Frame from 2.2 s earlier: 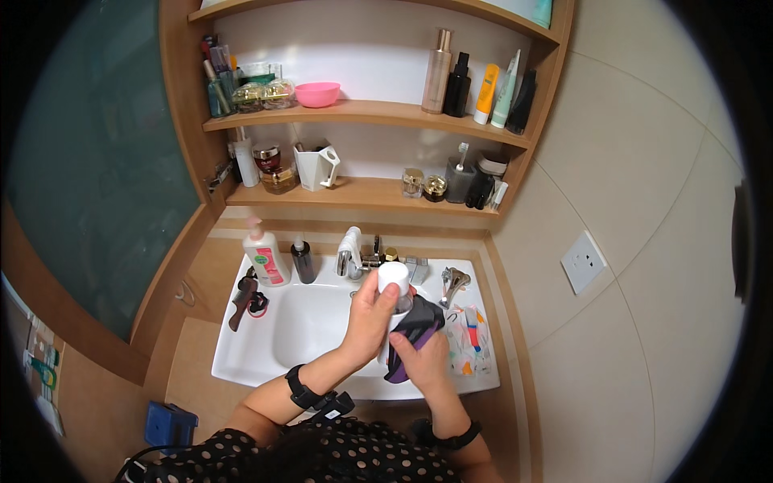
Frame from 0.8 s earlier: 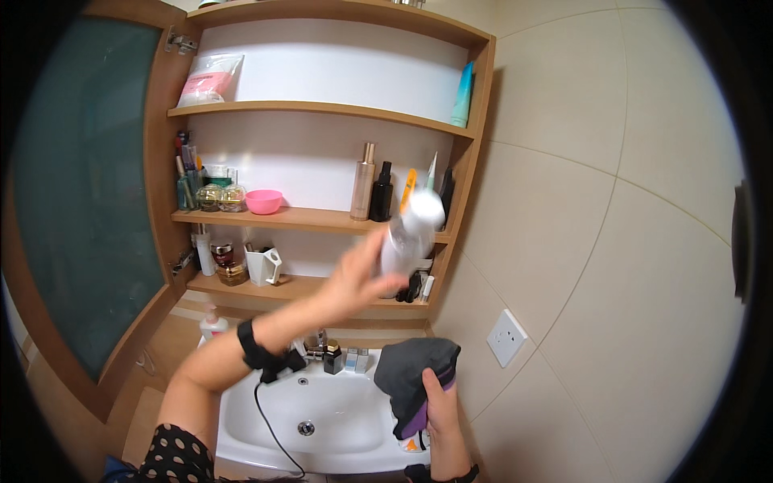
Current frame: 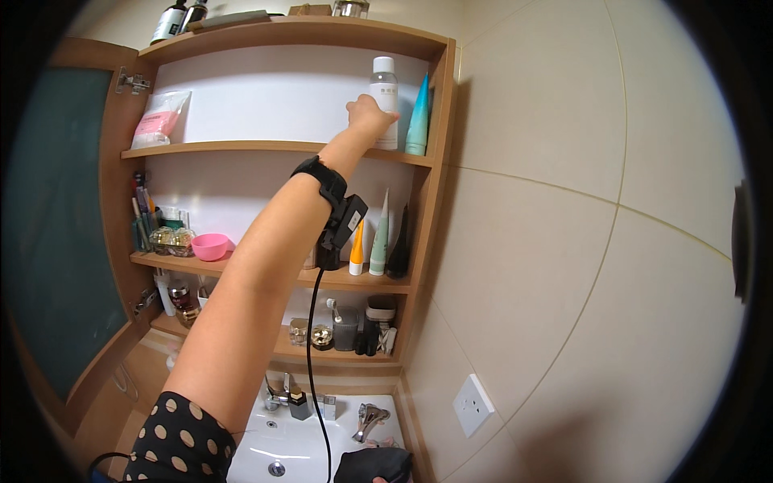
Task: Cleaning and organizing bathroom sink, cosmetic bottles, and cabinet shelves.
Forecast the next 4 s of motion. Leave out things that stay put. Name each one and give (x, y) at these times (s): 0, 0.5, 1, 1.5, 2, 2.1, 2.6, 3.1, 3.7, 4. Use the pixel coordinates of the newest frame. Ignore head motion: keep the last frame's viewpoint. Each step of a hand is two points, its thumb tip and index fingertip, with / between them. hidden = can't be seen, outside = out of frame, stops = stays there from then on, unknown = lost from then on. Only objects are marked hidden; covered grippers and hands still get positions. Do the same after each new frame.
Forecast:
white bottle with white cap: (384, 104) (400, 112) hidden hidden hidden hidden hidden hidden (210, 203) (210, 203)
gray and purple cleaning cloth: (374, 466) (381, 469) outside outside outside outside (400, 458) (305, 426) (268, 442) (296, 477)
chrome two-ball face roller: (368, 419) (368, 419) (368, 419) (368, 419) (373, 417) (373, 417) (359, 428) (282, 441) (277, 407) (264, 405)
left hand: (399, 117)/(370, 104) (409, 126)/(379, 107) (398, 126)/(378, 95) (360, 444)/(359, 428) (370, 431)/(363, 421) (367, 425)/(362, 414) (356, 447)/(352, 424) (287, 456)/(284, 433) (236, 409)/(274, 415) (263, 419)/(272, 418)
right hand: (373, 478)/(385, 459) (380, 482)/(388, 465) outside/(415, 469) outside/(411, 477) outside outside (397, 470)/(404, 451) (305, 445)/(307, 421) (270, 471)/(267, 455) outside/(301, 473)

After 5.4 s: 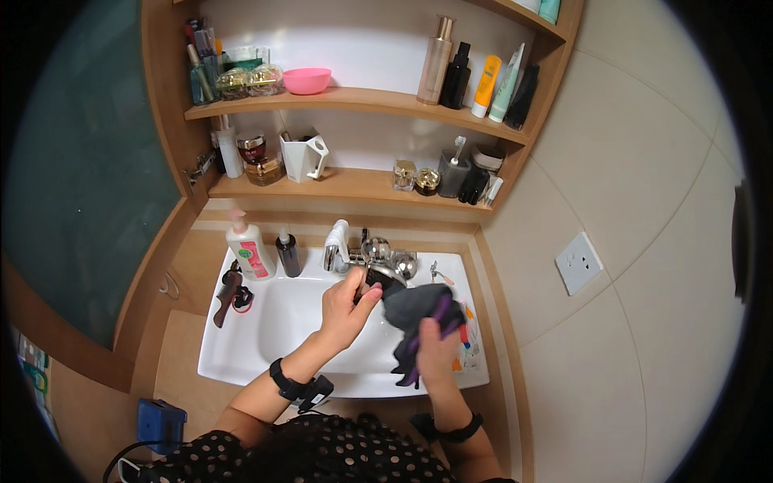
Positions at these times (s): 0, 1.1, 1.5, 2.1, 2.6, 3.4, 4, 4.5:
gray and purple cleaning cloth: (422, 321) (388, 319) (388, 309) (439, 312) (406, 300) (407, 269) (375, 291) (397, 314)
chrome two-ball face roller: (383, 269) (386, 271) (376, 259) (358, 271) (358, 279) (369, 276) (369, 239) (386, 269)
left hand: (381, 289)/(362, 294) (370, 282)/(367, 266) (370, 279)/(359, 249) (356, 297)/(344, 264) (374, 307)/(360, 291) (380, 305)/(372, 279) (325, 252)/(375, 249) (362, 279)/(376, 290)
right hand: (425, 315)/(432, 301) (422, 297)/(403, 278) (383, 302)/(376, 282) (449, 312)/(444, 298) (397, 325)/(414, 295) (407, 304)/(417, 269) (391, 322)/(368, 293) (393, 304)/(390, 292)

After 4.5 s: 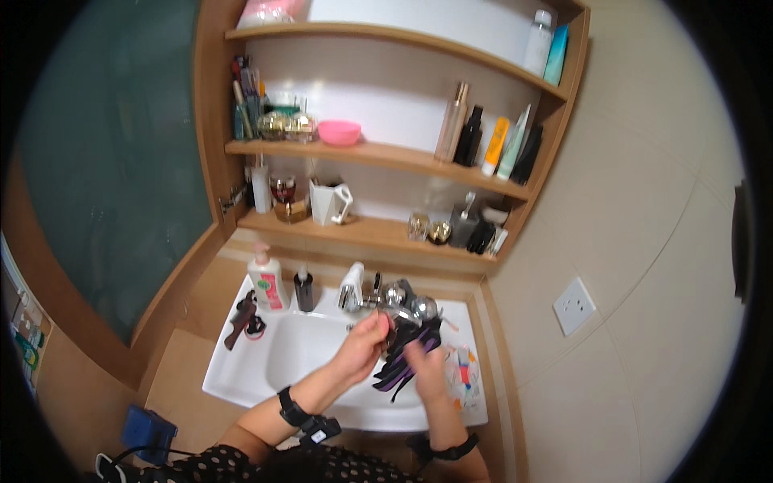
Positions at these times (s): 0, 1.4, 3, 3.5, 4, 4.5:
gray and purple cleaning cloth: (408, 350) (397, 337) (469, 320) (470, 332) (529, 355) (501, 393)
chrome two-ball face roller: (402, 309) (389, 275) (356, 11) (359, 26) hidden hidden
left hand: (381, 316)/(392, 327) (349, 295)/(352, 251) (348, 13)/(354, 5) (339, 22)/(349, 12) (427, 110)/(437, 96) (432, 350)/(442, 344)
right hand: (406, 341)/(404, 331) (399, 335)/(397, 315) (482, 329)/(479, 317) (488, 334)/(479, 326) (556, 352)/(536, 337) (515, 396)/(513, 385)

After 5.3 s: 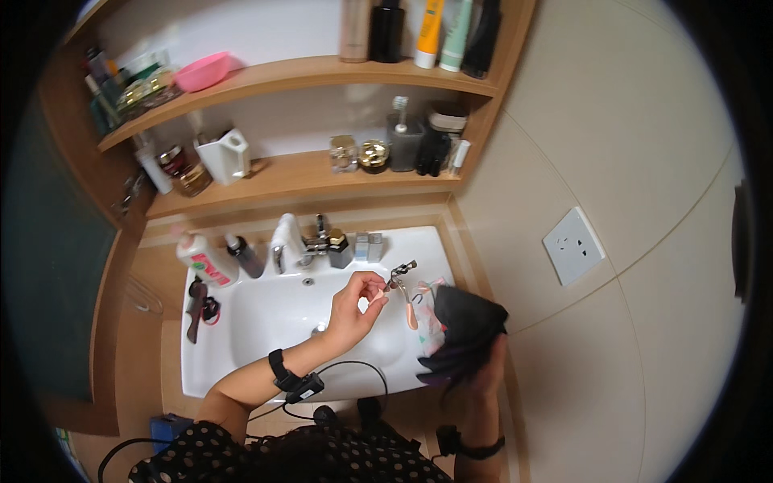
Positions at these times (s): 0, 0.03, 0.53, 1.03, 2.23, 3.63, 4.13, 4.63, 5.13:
gray and purple cleaning cloth: (463, 332) (450, 326) (317, 356) (322, 392) (319, 377) (356, 313) (337, 310) (351, 314) (309, 358)
eyelash curler with pink handles: (399, 286) (392, 289) (268, 341) (279, 390) (275, 352) (274, 356) (308, 356) (250, 305) (282, 303)
left hand: (384, 297)/(378, 282) (379, 302)/(374, 286) (273, 345)/(262, 316) (283, 369)/(283, 358) (275, 335)/(278, 324) (267, 316)/(282, 322) (299, 330)/(303, 339) (246, 293)/(250, 274) (274, 301)/(261, 266)
right hand: (495, 335)/(469, 315) (480, 329)/(458, 311) (294, 342)/(302, 333) (314, 349)/(301, 345) (301, 378)/(303, 370) (382, 318)/(361, 299) (364, 284)/(342, 281) (363, 289)/(351, 277) (284, 342)/(289, 325)

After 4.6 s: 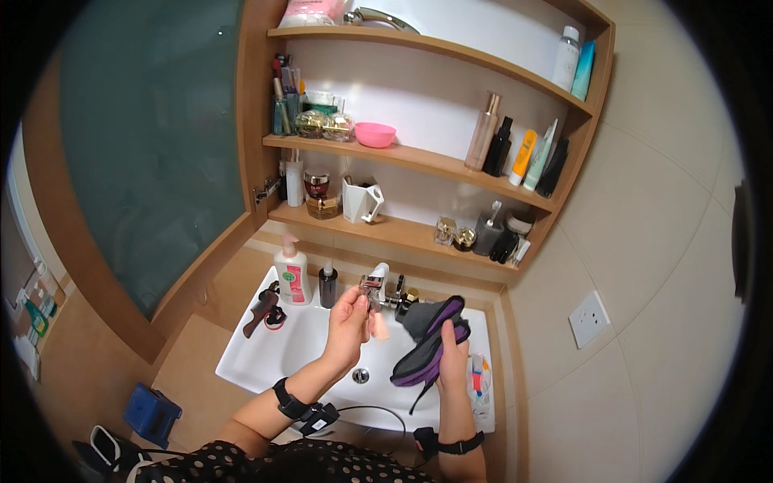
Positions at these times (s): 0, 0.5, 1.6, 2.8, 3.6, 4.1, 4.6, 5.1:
gray and purple cleaning cloth: (430, 338) (389, 361) (487, 345) (481, 340) (483, 363) (483, 371) (485, 404) (488, 397)
eyelash curler with pink handles: (373, 302) (398, 306) (435, 12) (397, 30) hidden hidden hidden (371, 17)
small silver and blue box: (437, 312) (437, 312) (437, 312) (437, 312) (437, 312) (437, 312) (449, 323) (461, 334)
left hand: (367, 295)/(373, 284) (385, 308)/(383, 282) (430, 5)/(432, 5) (394, 22)/(393, 20) (398, 10)/(404, 4) (398, 358)/(404, 339) (432, 313)/(438, 294) (456, 340)/(464, 327)
right hand: (447, 320)/(437, 313) (377, 342)/(382, 332) (478, 351)/(486, 346) (474, 349)/(484, 348) (481, 360)/(490, 339) (484, 368)/(490, 347) (481, 401)/(491, 395) (495, 392)/(501, 386)

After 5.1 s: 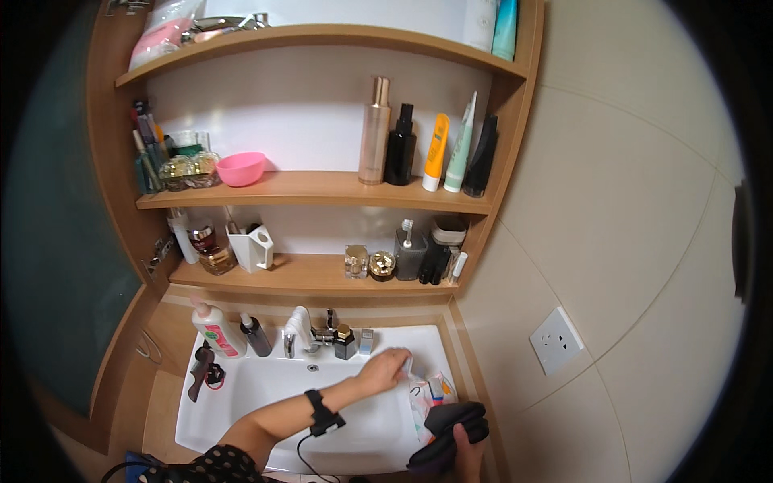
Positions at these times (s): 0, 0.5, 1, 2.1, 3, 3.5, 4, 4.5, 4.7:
gray and purple cleaning cloth: (449, 432) (394, 394) (340, 414) (367, 417) (345, 446) (353, 408) (378, 403) (367, 425) (368, 422)
small silver and blue box: (407, 366) (346, 395) (305, 423) (336, 439) (329, 439) (315, 406) (317, 393) (341, 439) (337, 442)
left hand: (403, 372)/(409, 357) (352, 398)/(343, 376) (326, 408)/(321, 394) (344, 436)/(338, 413) (312, 400)/(318, 381) (323, 396)/(313, 377) (301, 372)/(312, 370) (328, 415)/(314, 384) (353, 445)/(342, 391)
right hand: (455, 427)/(464, 416) (389, 404)/(410, 388) (346, 428)/(353, 400) (369, 429)/(371, 403) (349, 454)/(333, 417) (333, 428)/(354, 388) (354, 436)/(366, 404) (347, 425)/(348, 402) (351, 414)/(350, 396)

